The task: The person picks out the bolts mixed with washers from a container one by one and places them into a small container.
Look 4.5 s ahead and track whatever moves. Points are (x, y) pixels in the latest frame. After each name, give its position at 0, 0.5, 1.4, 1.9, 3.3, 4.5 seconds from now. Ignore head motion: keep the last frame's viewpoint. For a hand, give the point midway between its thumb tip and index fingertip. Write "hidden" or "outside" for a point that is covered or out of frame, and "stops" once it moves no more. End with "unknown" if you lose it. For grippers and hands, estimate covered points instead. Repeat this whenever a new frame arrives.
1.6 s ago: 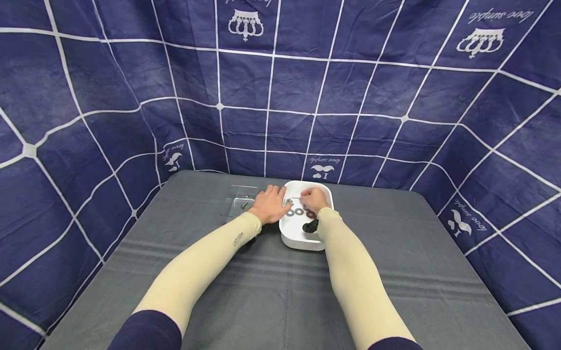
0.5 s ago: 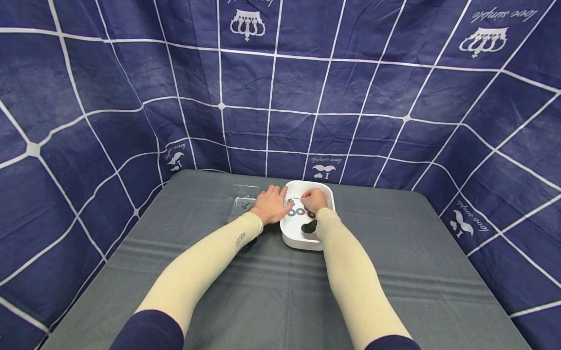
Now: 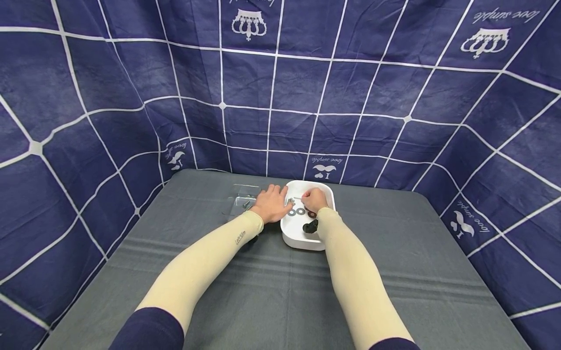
long thin metal bolt: (296, 198) (299, 197) (298, 189) (297, 182) (275, 179) (255, 184)
left hand: (285, 196) (286, 196) (284, 194) (280, 191) (250, 187) (230, 191)
right hand: (300, 202) (304, 201) (301, 190) (299, 184) (278, 180) (258, 184)

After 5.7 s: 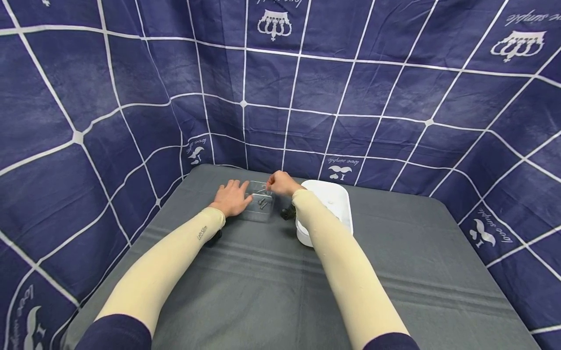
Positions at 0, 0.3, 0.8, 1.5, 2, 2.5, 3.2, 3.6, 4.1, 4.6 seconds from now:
left hand: (245, 189) (245, 189) (245, 189) (246, 189) (246, 190) (249, 188) (261, 186) (270, 185) (281, 185) (293, 187)
right hand: (263, 190) (261, 190) (260, 194) (267, 192) (278, 189) (289, 189) (304, 190) (312, 194) (316, 196) (318, 199)

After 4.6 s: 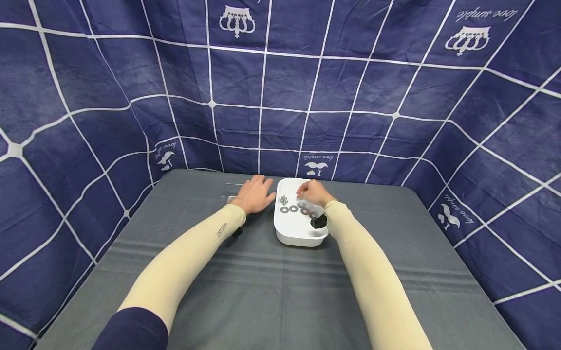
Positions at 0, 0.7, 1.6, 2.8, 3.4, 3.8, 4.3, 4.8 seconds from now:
right hand: (295, 197) (291, 200) (285, 202) (285, 205) (286, 205) (287, 204) (288, 203) (291, 199)

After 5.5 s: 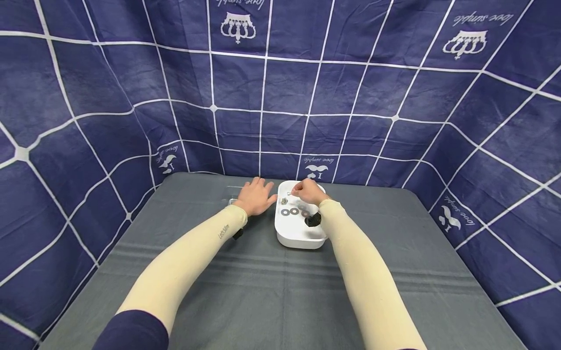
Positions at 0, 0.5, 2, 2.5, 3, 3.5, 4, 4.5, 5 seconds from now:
short silver bolt: (288, 195) (285, 189) (260, 187) (254, 187) (249, 187) (244, 191) (239, 197) (241, 199) (244, 195)
left hand: (271, 190) (263, 188) (231, 189) (224, 192) stops
right hand: (290, 195) (286, 189) (259, 188) (254, 187) (249, 188) (240, 191) (237, 198) (239, 200) (242, 197)

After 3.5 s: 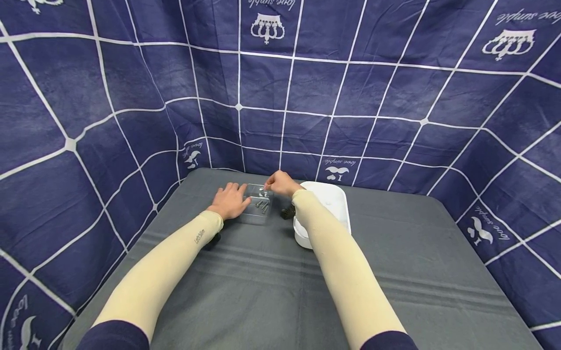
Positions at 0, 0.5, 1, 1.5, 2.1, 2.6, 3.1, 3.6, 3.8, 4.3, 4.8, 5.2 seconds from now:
left hand: (243, 192) (243, 192) (243, 192) (243, 193) (244, 191) (248, 190) (258, 188) (271, 188) (276, 189) (287, 188) (297, 192) (298, 195)
right hand: (261, 189) (257, 196) (259, 197) (262, 195) (280, 190) (289, 192) (300, 193) (309, 196) stops

